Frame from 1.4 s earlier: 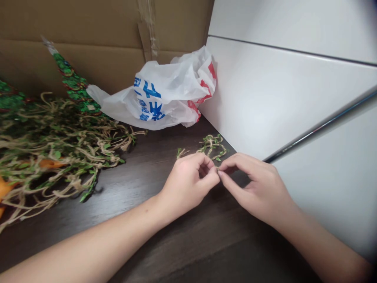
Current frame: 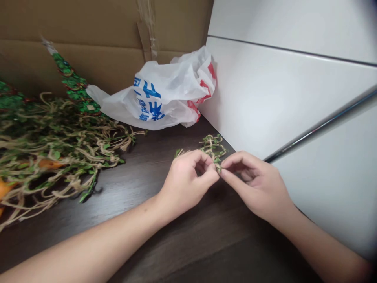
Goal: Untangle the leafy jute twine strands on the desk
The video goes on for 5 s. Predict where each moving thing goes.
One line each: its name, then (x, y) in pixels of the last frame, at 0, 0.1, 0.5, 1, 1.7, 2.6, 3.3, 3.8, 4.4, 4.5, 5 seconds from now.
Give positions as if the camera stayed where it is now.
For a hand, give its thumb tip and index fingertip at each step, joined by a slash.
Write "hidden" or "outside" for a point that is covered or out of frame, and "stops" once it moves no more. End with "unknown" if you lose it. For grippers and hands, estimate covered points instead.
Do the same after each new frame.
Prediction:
knotted leafy jute twine strand: (212, 153) (213, 154) (214, 153) (215, 154) (217, 157) (217, 165) (213, 163) (213, 170) (212, 173) (211, 173) (213, 163)
left hand: (213, 168)/(214, 172) (213, 168)/(214, 172) (219, 168)/(221, 168) (217, 169)/(220, 169) (218, 172)/(218, 168) (218, 170)/(217, 167) (208, 165)/(207, 163) (212, 165)/(204, 171) (211, 167)/(219, 168) (211, 165)/(220, 167) (214, 166)/(209, 187)
right hand: (220, 170)/(222, 171) (221, 167)/(225, 168) (224, 166)/(227, 167) (222, 170)/(225, 171) (221, 170)/(225, 171) (225, 166)/(228, 167) (223, 170)/(224, 172) (224, 173)/(225, 174) (221, 174)/(219, 170) (215, 181)/(211, 168) (212, 184)/(219, 179)

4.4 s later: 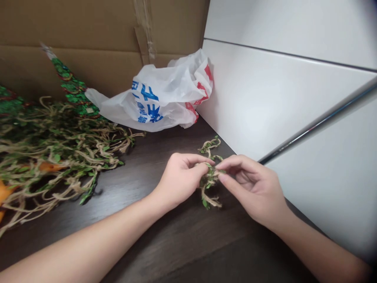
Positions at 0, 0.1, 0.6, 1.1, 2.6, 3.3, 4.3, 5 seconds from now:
knotted leafy jute twine strand: (210, 173) (209, 173) (211, 163) (210, 164) (215, 158) (213, 161) (215, 163) (210, 168)
left hand: (209, 167)/(217, 169) (209, 165)/(218, 167) (212, 167)/(207, 187) (200, 156)/(204, 167) (220, 177)/(221, 181) (211, 169)/(212, 175) (212, 168)/(212, 175) (206, 155)/(206, 164)
right hand: (218, 174)/(217, 170) (213, 181)/(209, 169) (211, 184)/(217, 179) (216, 176)/(221, 176) (219, 166)/(218, 163) (219, 169)/(220, 167) (217, 172)/(220, 174) (216, 181)/(217, 185)

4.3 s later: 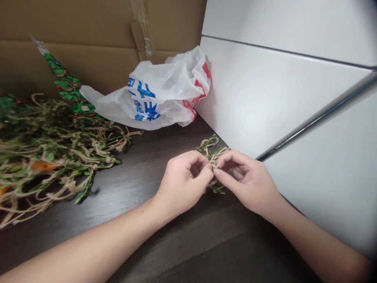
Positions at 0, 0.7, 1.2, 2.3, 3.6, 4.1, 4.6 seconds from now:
left hand: (209, 166)/(209, 173) (204, 154)/(203, 162) (197, 147)/(195, 153) (211, 165)/(212, 167) (210, 170)/(211, 172) stops
right hand: (215, 170)/(218, 171) (213, 179)/(215, 183) (218, 167)/(222, 151) (213, 164)/(213, 167) (216, 171)/(218, 174) (217, 171)/(218, 174) (218, 171)/(219, 170)

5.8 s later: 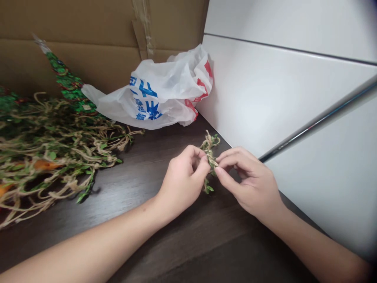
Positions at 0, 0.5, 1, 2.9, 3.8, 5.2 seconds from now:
knotted leafy jute twine strand: (210, 159) (211, 161) (213, 162) (218, 145) stops
leafy jute twine strand with looped end: hidden hidden hidden hidden (58, 82) (193, 162)
left hand: (207, 158)/(206, 164) (208, 157)/(207, 163) (207, 157)/(206, 163) (130, 138)/(120, 138) (26, 25)/(58, 46) (214, 174)/(215, 172)
right hand: (218, 169)/(219, 173) (214, 181)/(223, 184) (241, 176)/(250, 190) (213, 174)/(206, 173) (206, 179)/(199, 186) (210, 173)/(205, 166)

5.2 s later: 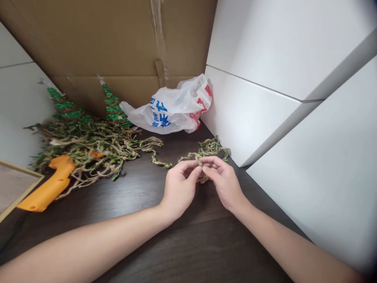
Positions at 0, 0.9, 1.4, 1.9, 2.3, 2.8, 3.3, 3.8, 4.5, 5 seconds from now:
leafy jute twine strand with looped end: (190, 158) (193, 163) (196, 160) (196, 161) (198, 162) (198, 162) (199, 164) (198, 164) (199, 166) (199, 167)
right hand: (201, 166)/(199, 162) (208, 161)/(211, 158) (204, 166)/(201, 164) (204, 165)/(202, 166) (203, 169)/(202, 167) (200, 166)/(202, 165) (201, 166)/(203, 165) (206, 168)/(203, 171) stops

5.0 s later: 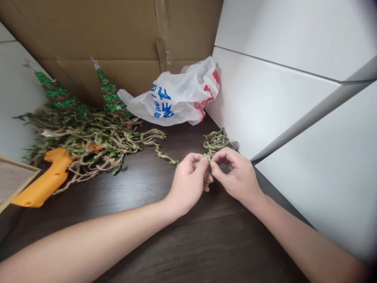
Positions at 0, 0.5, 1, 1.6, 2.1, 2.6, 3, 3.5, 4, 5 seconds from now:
left hand: (208, 156)/(208, 163) (209, 158)/(208, 163) (205, 157)/(206, 163) (206, 156)/(206, 163) (209, 160)/(208, 164) (207, 161)/(207, 165) (206, 160)/(205, 164) (199, 156)/(199, 162) (208, 159)/(207, 165) (202, 156)/(201, 146)
right hand: (213, 163)/(213, 164) (213, 162)/(209, 164) (213, 162)/(211, 166) (212, 163)/(211, 166) (212, 165)/(212, 169) (211, 165)/(212, 169) (207, 166)/(209, 172) (207, 168)/(205, 174) (219, 148)/(216, 150) (211, 165)/(208, 163)

